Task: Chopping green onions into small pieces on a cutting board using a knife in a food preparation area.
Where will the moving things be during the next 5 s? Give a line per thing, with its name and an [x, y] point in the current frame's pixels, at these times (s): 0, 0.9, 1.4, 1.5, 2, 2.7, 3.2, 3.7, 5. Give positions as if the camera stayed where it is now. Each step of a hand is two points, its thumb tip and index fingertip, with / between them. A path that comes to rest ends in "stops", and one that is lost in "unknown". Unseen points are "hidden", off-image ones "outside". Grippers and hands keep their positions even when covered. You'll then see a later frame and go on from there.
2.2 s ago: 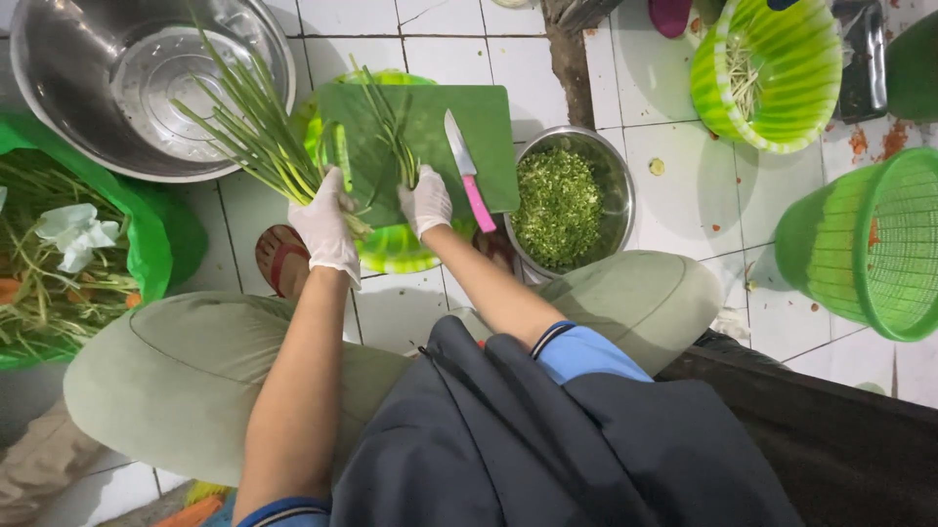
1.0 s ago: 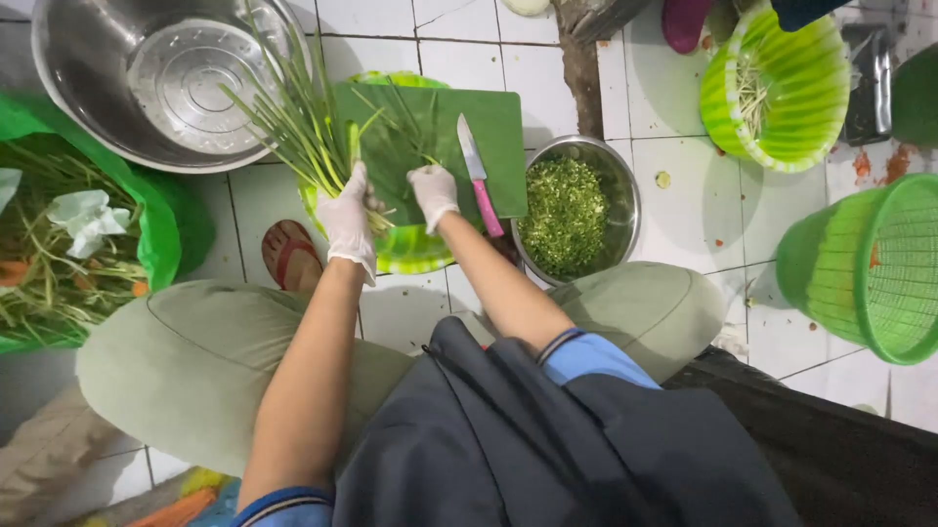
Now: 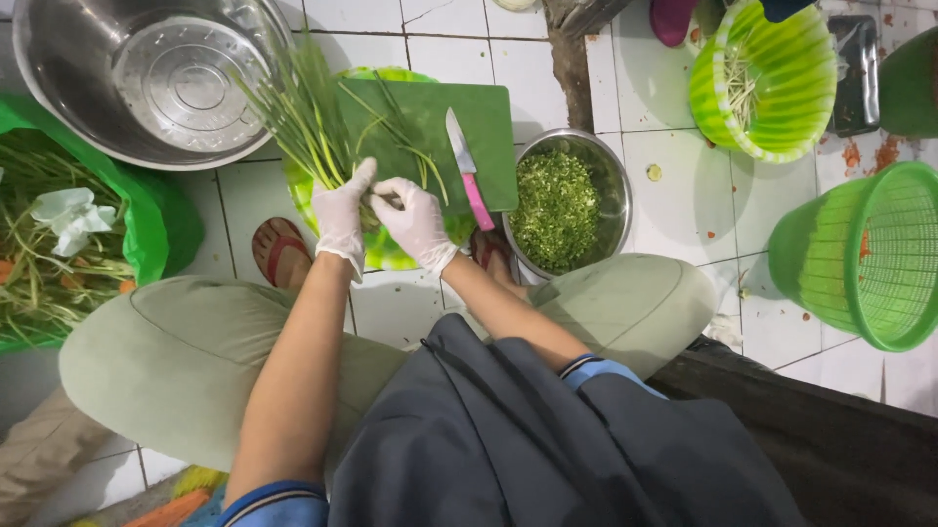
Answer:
bunch of green onions: [311, 135] [299, 139] [326, 145] [346, 145] [289, 150] [284, 154] [345, 159] [305, 149] [396, 148]
loose green onion stalks: [399, 132] [409, 144] [431, 140] [429, 146] [408, 138] [406, 135] hidden hidden hidden
left hand: [372, 164]/[347, 164] [353, 165]/[346, 177] [373, 166]/[366, 175] [392, 166]/[386, 172] [346, 173]/[337, 180] [335, 169]/[329, 183] [377, 169]/[381, 177] [350, 174]/[341, 176] [438, 157]/[437, 167]
right hand: [369, 200]/[372, 190] [416, 128]/[416, 127] [452, 120]/[454, 121] [436, 120]/[438, 120] [400, 95]/[394, 98] [429, 81]/[433, 83] [381, 178]/[393, 181] [403, 159]/[388, 160] [454, 197]/[457, 178]

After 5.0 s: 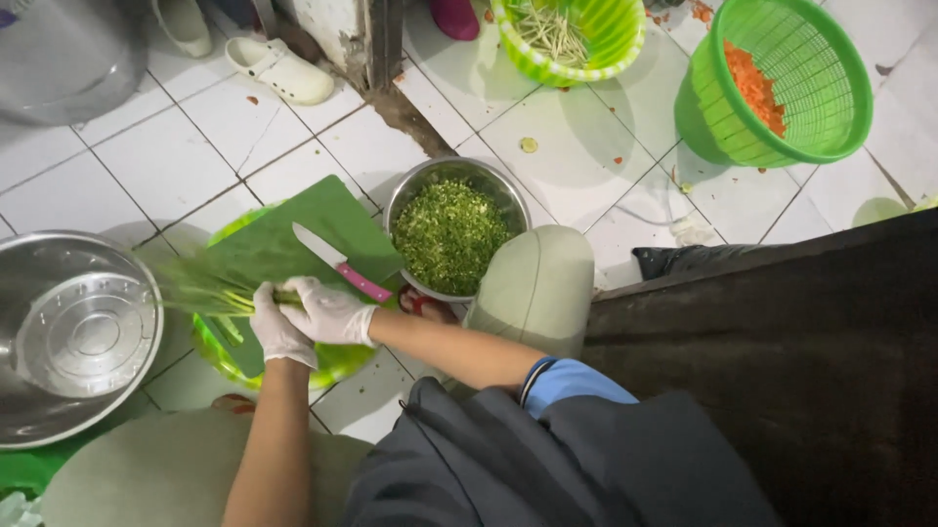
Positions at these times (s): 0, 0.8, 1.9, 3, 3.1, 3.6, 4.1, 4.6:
bunch of green onions: [232, 296] [238, 290] [244, 303] [264, 288] stops
knife with pink handle: [340, 262] [340, 262] [308, 241] [429, 224] [424, 230] [429, 249] [405, 215] [389, 236]
left hand: [270, 281]/[277, 287] [291, 284]/[294, 288] [302, 291]/[282, 260] [37, 384]/[11, 398] [85, 421]/[88, 421] [234, 366]/[224, 381] [199, 393]/[173, 408] [270, 283]/[262, 279]
right hand: [279, 315]/[282, 293] [306, 339]/[305, 305] [308, 282]/[277, 251] [415, 254]/[420, 249] [415, 265]/[420, 251] [407, 282]/[417, 262] [391, 224]/[402, 220] [378, 254]/[389, 235]

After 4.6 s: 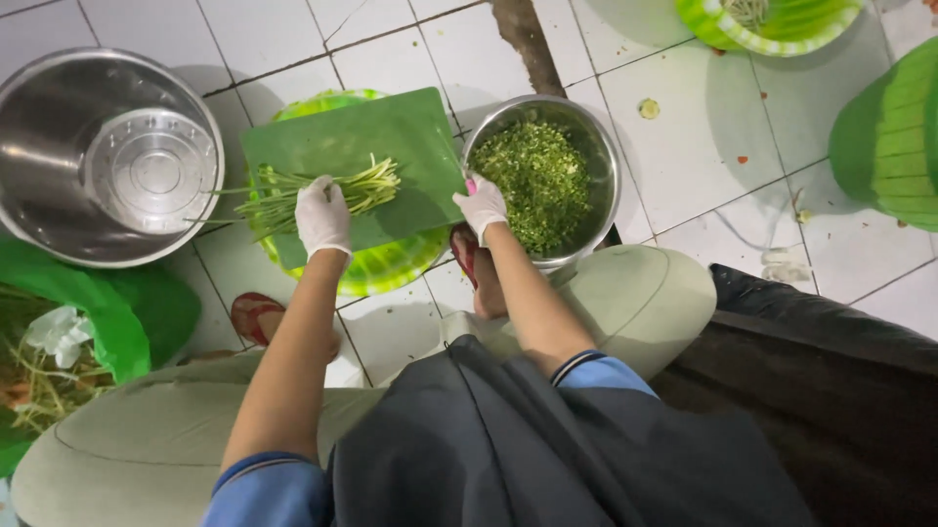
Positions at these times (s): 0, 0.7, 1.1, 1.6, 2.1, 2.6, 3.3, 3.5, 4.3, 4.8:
knife with pink handle: [466, 176] [599, 212] [595, 171] [475, 168] [430, 189] [389, 149] [416, 171] [416, 209] [417, 219] [416, 222]
steel bowl of chopped green onions: [541, 180] [547, 181] [527, 154] [511, 149] stops
left hand: [335, 191]/[328, 183] [364, 233]/[361, 159] [367, 236]/[357, 163] [382, 242]/[369, 167] [375, 200]/[370, 178] [389, 205]/[369, 177] [386, 174]/[378, 170] stops
right hand: [451, 193]/[467, 176] [593, 220]/[616, 232] [585, 179]/[612, 172] [469, 182]/[483, 187] [423, 215]/[430, 216] [369, 162]/[397, 149] [411, 185]/[420, 179] [416, 222]/[424, 210] [415, 231]/[426, 236] [413, 234]/[427, 237]

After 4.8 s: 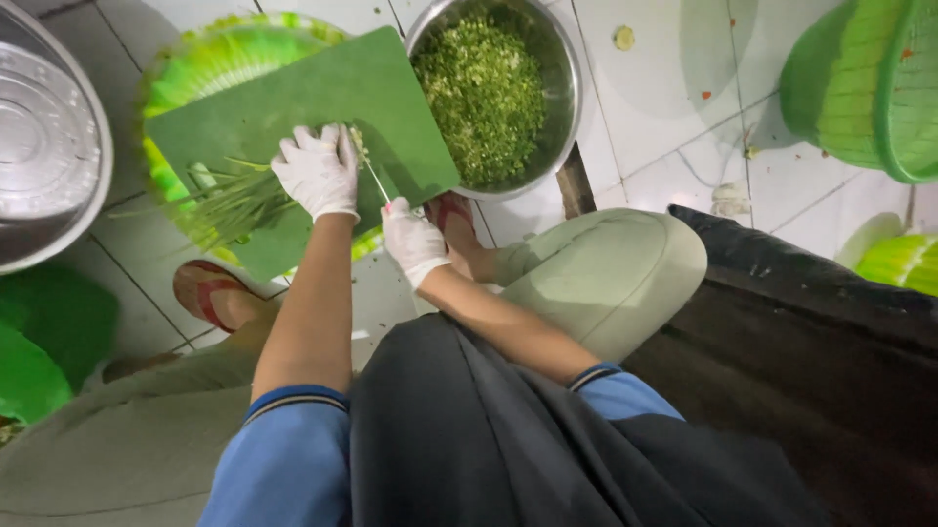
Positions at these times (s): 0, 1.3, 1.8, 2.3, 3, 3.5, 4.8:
knife with pink handle: [384, 198] [374, 185] [371, 178] [375, 199] [367, 180] [361, 184] [400, 158]
left hand: [344, 136]/[336, 146] [341, 135]/[328, 147] [338, 137]/[327, 149] [334, 137]/[322, 144] [326, 141]/[319, 147] stops
right hand: [383, 213]/[399, 215] [380, 189]/[386, 208] [367, 202]/[383, 204] [375, 213]/[392, 214] [368, 190]/[382, 205] [362, 188]/[379, 207] [399, 173]/[417, 173]

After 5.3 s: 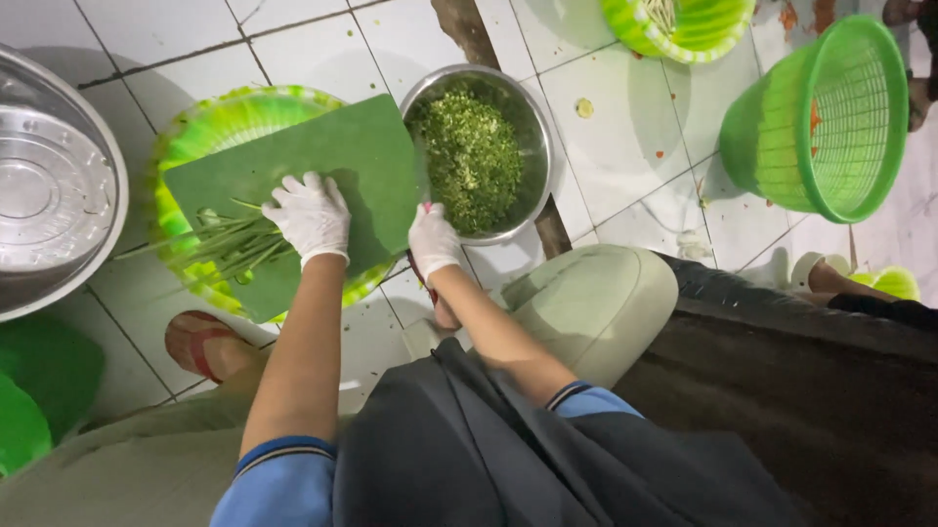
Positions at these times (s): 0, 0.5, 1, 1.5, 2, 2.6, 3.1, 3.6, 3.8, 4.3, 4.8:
bunch of green onions: [264, 234] [264, 234] [264, 236] [265, 234] [267, 236] [257, 239] [242, 268] [277, 263] [258, 278] [258, 259] [266, 241]
knife with pink handle: [425, 195] [422, 225] [451, 209] [451, 210] [428, 196] [445, 202] [436, 187] [434, 207] [410, 191] [403, 186] [385, 186]
left hand: [331, 187]/[315, 192] [330, 185]/[314, 193] [326, 187]/[317, 199] [329, 185]/[316, 196] [328, 185]/[316, 195] [324, 184]/[306, 194] [304, 209]/[288, 214] [317, 276]/[345, 274] [312, 270]/[327, 271] [301, 262]/[306, 257] [312, 248]/[299, 245]
right hand: [418, 212]/[432, 211] [432, 225]/[408, 250] [452, 206]/[448, 224] [447, 212]/[446, 230] [431, 209]/[432, 224] [447, 225]/[449, 206] [438, 184]/[435, 202] [429, 193]/[424, 208] [402, 189]/[401, 200] [395, 199]/[401, 199] [375, 207]/[382, 205]

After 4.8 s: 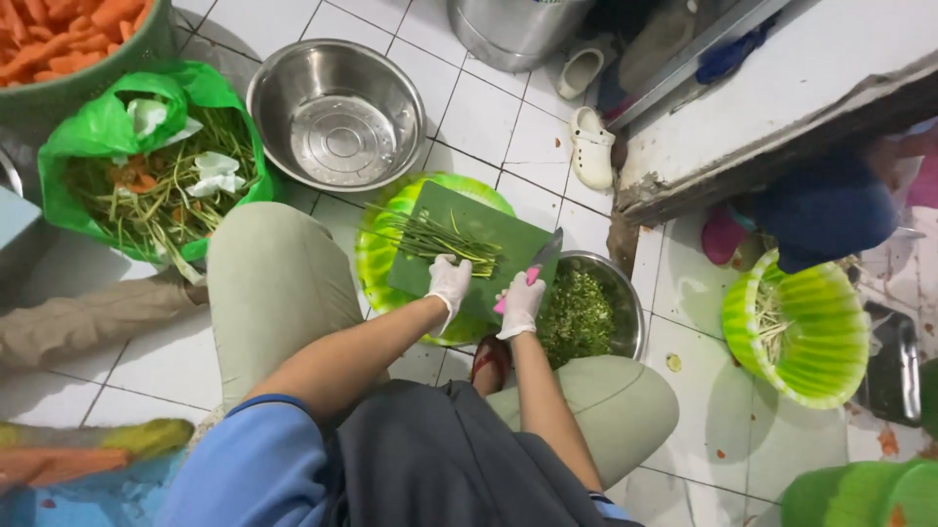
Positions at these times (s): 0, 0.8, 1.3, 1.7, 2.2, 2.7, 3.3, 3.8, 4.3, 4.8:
knife with pink handle: [535, 268] [529, 276] [538, 281] [514, 284] [494, 287] [481, 302] [482, 302] [488, 293] [480, 288] [482, 285]
left hand: [467, 264]/[457, 260] [454, 235]/[461, 223] [458, 207]/[459, 209] [495, 244]/[489, 239] [492, 249]/[484, 249] [492, 248]/[484, 247] [493, 246]/[483, 247] stops
right hand: [521, 273]/[522, 278] [521, 284]/[521, 291] [529, 291]/[528, 298] [504, 298]/[517, 300] [485, 301]/[495, 303] [471, 314]/[481, 313] [470, 313]/[487, 317] [477, 307]/[495, 309] [474, 296]/[477, 308] [483, 286]/[477, 305]

